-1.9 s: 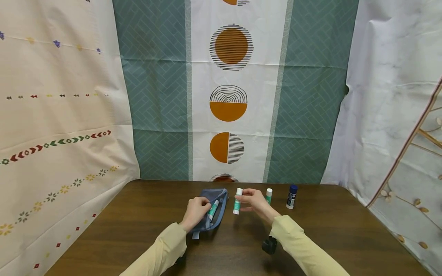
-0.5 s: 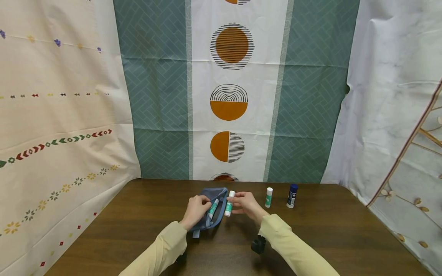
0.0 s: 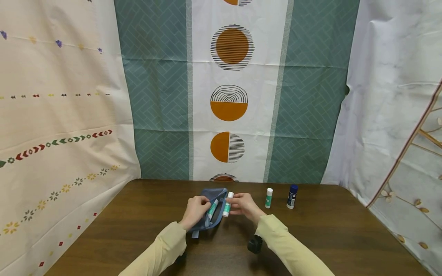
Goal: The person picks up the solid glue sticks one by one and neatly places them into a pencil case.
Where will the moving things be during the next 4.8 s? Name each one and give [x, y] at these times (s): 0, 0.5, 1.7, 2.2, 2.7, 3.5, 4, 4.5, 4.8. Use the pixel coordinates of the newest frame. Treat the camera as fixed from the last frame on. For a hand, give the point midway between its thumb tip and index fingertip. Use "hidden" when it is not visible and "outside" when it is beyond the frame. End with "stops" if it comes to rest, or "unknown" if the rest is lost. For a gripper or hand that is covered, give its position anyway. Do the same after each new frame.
white and green glue stick: [228, 205] [226, 206] [222, 208] [221, 209] [220, 209] [218, 210] stops
right hand: [226, 199] [225, 201] [218, 204] [218, 205] [218, 205] [216, 207] [217, 205] [220, 203] [223, 202]

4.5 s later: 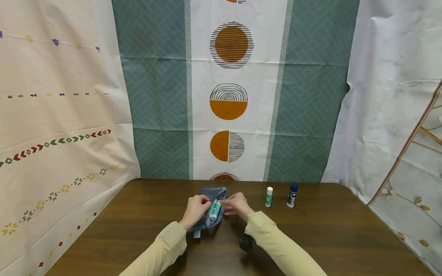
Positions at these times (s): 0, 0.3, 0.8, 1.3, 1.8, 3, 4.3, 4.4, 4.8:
right hand: [220, 203] [223, 201] [231, 199] [242, 195] [251, 193] [268, 189] stops

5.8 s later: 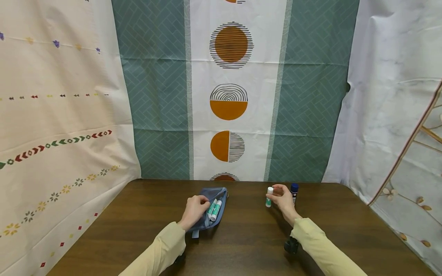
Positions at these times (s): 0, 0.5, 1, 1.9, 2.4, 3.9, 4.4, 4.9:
white and green glue stick: [269, 197] [269, 197] [269, 197] [268, 197] [267, 196] [260, 193] [255, 193] [253, 193]
right hand: [269, 192] [268, 192] [268, 192] [267, 191] [266, 190] [260, 188] [256, 188] [254, 188]

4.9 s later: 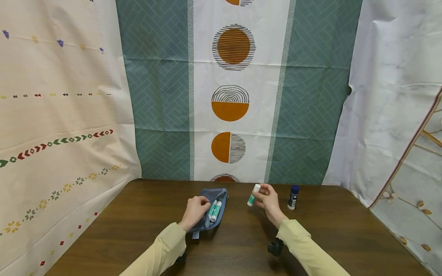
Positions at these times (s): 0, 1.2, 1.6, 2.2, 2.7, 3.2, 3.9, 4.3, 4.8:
white and green glue stick: [253, 195] [247, 195] [244, 195] [241, 195] [239, 195] [236, 195] stops
right hand: [254, 190] [247, 189] [245, 188] [242, 189] [240, 188] [237, 188] [235, 189] stops

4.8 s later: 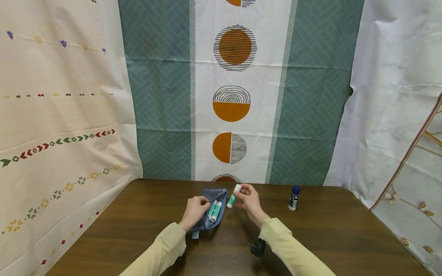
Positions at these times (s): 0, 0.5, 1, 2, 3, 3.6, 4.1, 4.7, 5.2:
white and green glue stick: [234, 196] [231, 198] [231, 199] [226, 205] [222, 210] [221, 211] [220, 211] [218, 212] [215, 212]
right hand: [235, 189] [232, 191] [232, 192] [227, 199] [223, 204] [221, 206] [221, 208] [219, 210] [216, 210]

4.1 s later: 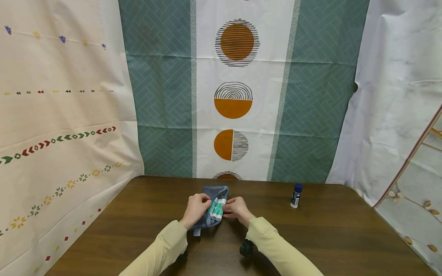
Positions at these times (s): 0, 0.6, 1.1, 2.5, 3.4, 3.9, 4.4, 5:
right hand: [222, 206] [221, 208] [217, 207] [235, 198] [250, 191] [261, 190] [271, 188] [285, 183]

